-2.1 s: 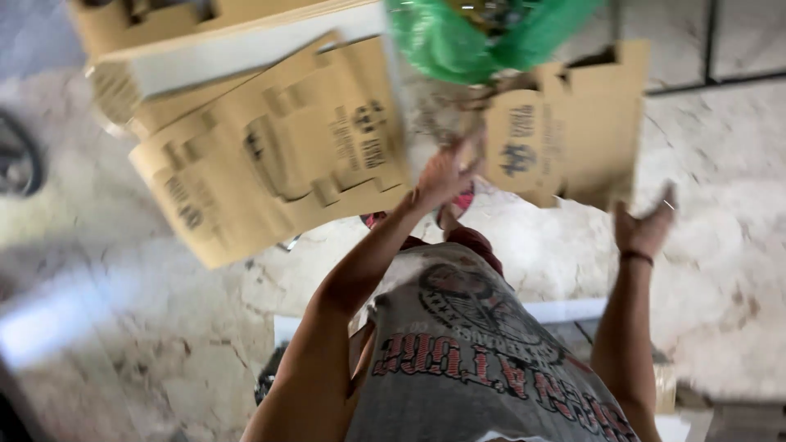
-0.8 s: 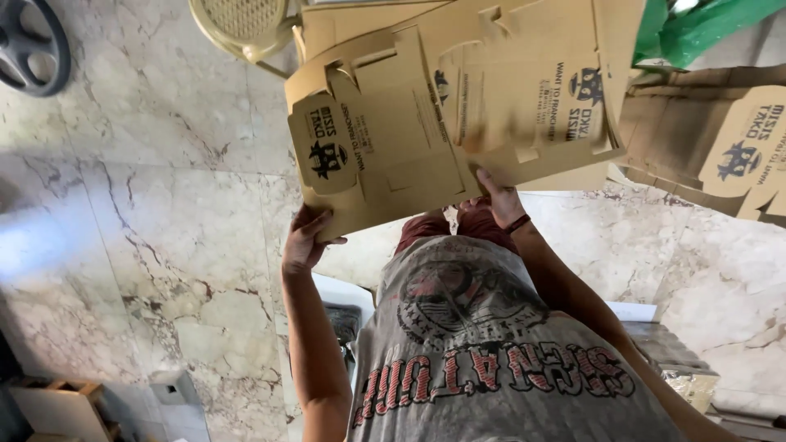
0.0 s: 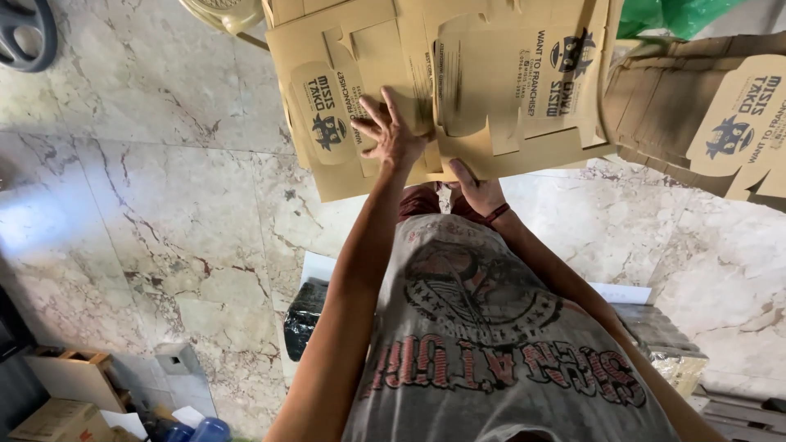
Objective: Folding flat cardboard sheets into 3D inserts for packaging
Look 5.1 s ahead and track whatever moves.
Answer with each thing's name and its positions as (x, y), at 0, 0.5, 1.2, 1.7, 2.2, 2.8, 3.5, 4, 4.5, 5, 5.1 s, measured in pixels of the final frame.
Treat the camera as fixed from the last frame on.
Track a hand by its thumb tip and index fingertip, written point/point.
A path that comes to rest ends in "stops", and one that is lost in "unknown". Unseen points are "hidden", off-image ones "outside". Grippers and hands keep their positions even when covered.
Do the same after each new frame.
die-cut brown cardboard sheet: (436, 83) (438, 92) (432, 97) (436, 117) (418, 109) (429, 112) (439, 79) (446, 86) (472, 27) (482, 124) (489, 112)
left hand: (433, 142)/(382, 93) (416, 145)/(394, 88) (424, 153)/(411, 90) (373, 174)/(408, 131) (369, 165)/(411, 133) (357, 151)/(369, 127) (331, 164)/(316, 177) (307, 163)/(302, 166) (165, 16)/(155, 8) (309, 111)/(300, 102) (291, 79)/(280, 63)
right hand: (442, 164)/(449, 173) (443, 168)/(435, 174) (415, 174)/(408, 192) (384, 182)/(385, 198) (376, 183)/(375, 186) (375, 189)/(378, 195) (586, 100)/(620, 90) (621, 84)/(635, 77) outside (739, 92)/(744, 72) outside

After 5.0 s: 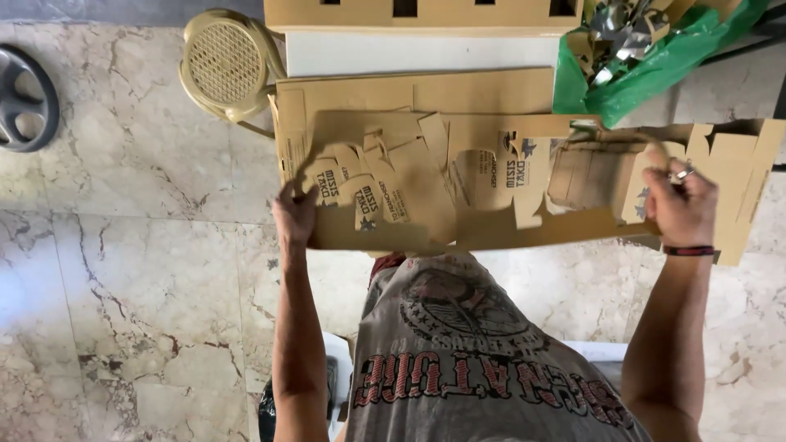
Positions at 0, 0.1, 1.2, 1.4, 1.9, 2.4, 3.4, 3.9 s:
die-cut brown cardboard sheet: (461, 196) (465, 187) (448, 161) (452, 37) outside outside hidden hidden
left hand: (314, 188)/(306, 180) (303, 163)/(293, 151) (247, 81)/(240, 66) outside outside (305, 22)/outside (349, 228)/(318, 207) (339, 233)/(317, 207)
right hand: (648, 172)/(649, 159) (684, 150)/(686, 132) (711, 93)/(708, 75) outside outside (549, 34)/outside (420, 216)/(436, 175) (411, 200)/(441, 164)

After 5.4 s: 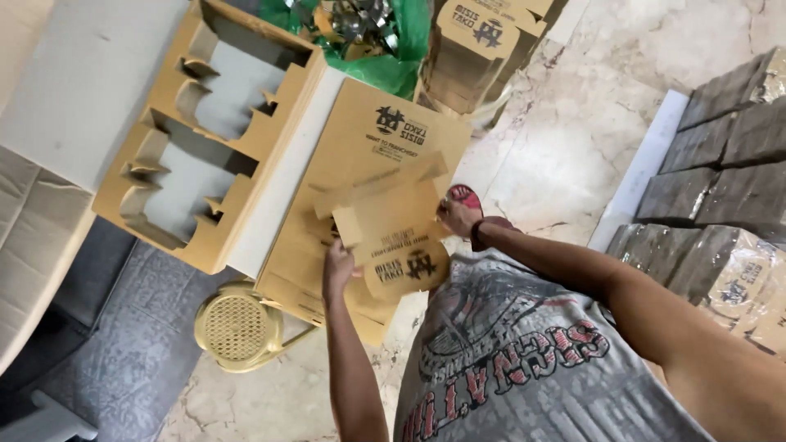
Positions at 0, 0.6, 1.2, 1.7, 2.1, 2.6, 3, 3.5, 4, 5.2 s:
cut-out printed cardboard box blanks: (391, 227) outside outside (490, 4) stops
die-cut brown cardboard sheet: (356, 178) (356, 178) (356, 178) (356, 178) (361, 200) (338, 210) (357, 214) stops
left hand: (352, 254)/(350, 241) outside outside (384, 153)/(369, 134) (307, 313)/(302, 314) (279, 298)/(248, 301) (265, 285)/(267, 284) (277, 271)/(265, 271) (333, 154)/(318, 136) (329, 186)/(316, 174)
right hand: (438, 216)/(443, 217) (551, 8)/(553, 12) (529, 43)/(529, 37) (511, 89)/(514, 87) (464, 138)/(469, 131) (448, 137)/(454, 128) (465, 142)/(470, 137) (447, 134)/(459, 126) (457, 139)/(473, 128) (460, 142)/(469, 132)

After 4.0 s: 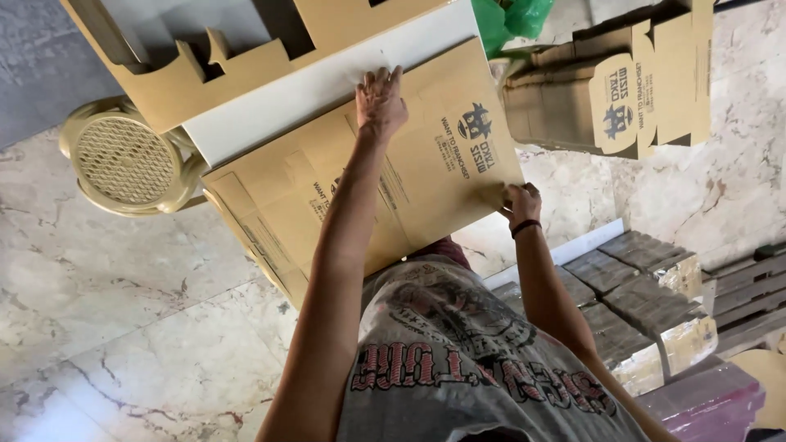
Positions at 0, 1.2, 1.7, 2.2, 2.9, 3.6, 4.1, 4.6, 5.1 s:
die-cut brown cardboard sheet: (375, 172) (374, 178) (370, 180) (371, 182) (378, 201) (403, 187) (373, 198) (393, 207) (397, 224)
left hand: (398, 103)/(398, 69) (369, 134)/(367, 110) (376, 125)/(373, 100) (372, 126)/(370, 107) (373, 151)/(388, 136) (376, 204)/(377, 191) (315, 305)/(320, 292) (318, 293)/(305, 294) (355, 299)/(368, 290)
right hand: (508, 187)/(524, 185) (509, 193)/(521, 189) (508, 195)/(521, 192) (508, 183)/(528, 165) (494, 118)/(492, 115) (528, 193)/(500, 172) (531, 186)/(495, 170) (498, 203)/(503, 188) (522, 209)/(514, 191)

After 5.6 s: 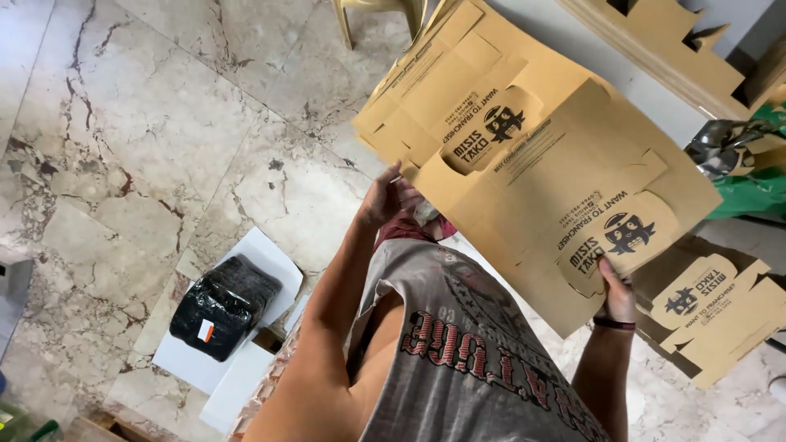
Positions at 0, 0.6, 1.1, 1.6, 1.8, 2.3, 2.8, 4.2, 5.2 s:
die-cut brown cardboard sheet: (534, 166) (531, 163) (533, 169) (509, 170) (504, 165) (523, 164) (545, 167) (516, 163) (521, 177)
left hand: (402, 164)/(407, 184) (442, 143)/(433, 150) (433, 168)/(430, 181) (408, 194)/(406, 206) (434, 227)/(422, 224) (562, 242)/(585, 185) (554, 223)/(595, 200) (549, 149)/(575, 134) (502, 198)/(541, 224)
right hand: (608, 261)/(620, 245) (600, 258)/(608, 258) (600, 250)/(617, 253) (585, 259)/(574, 269) (566, 268)/(559, 272) (570, 264)/(569, 286) (633, 239)/(612, 241) (532, 284)/(519, 281) (475, 237)/(472, 242)

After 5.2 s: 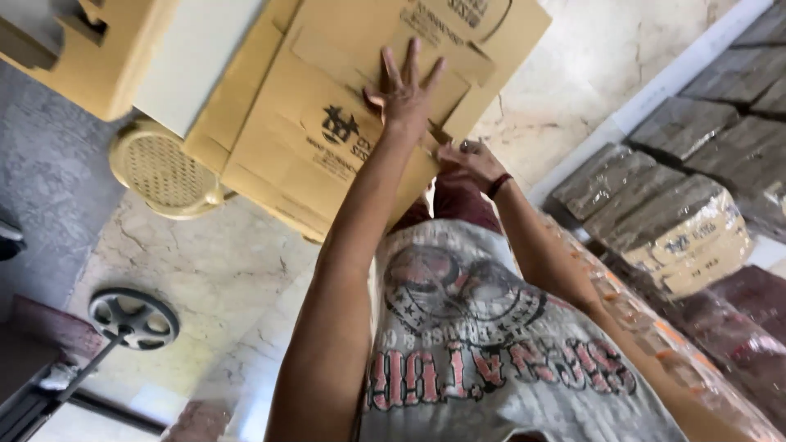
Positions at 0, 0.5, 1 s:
die-cut brown cardboard sheet: (375, 98) (389, 89) (393, 84)
left hand: (402, 113)/(444, 58) (427, 96)/(449, 43) (472, 67)/outside
right hand: (444, 151)/(450, 153) (477, 84)/(473, 102) (476, 74)/(485, 92)

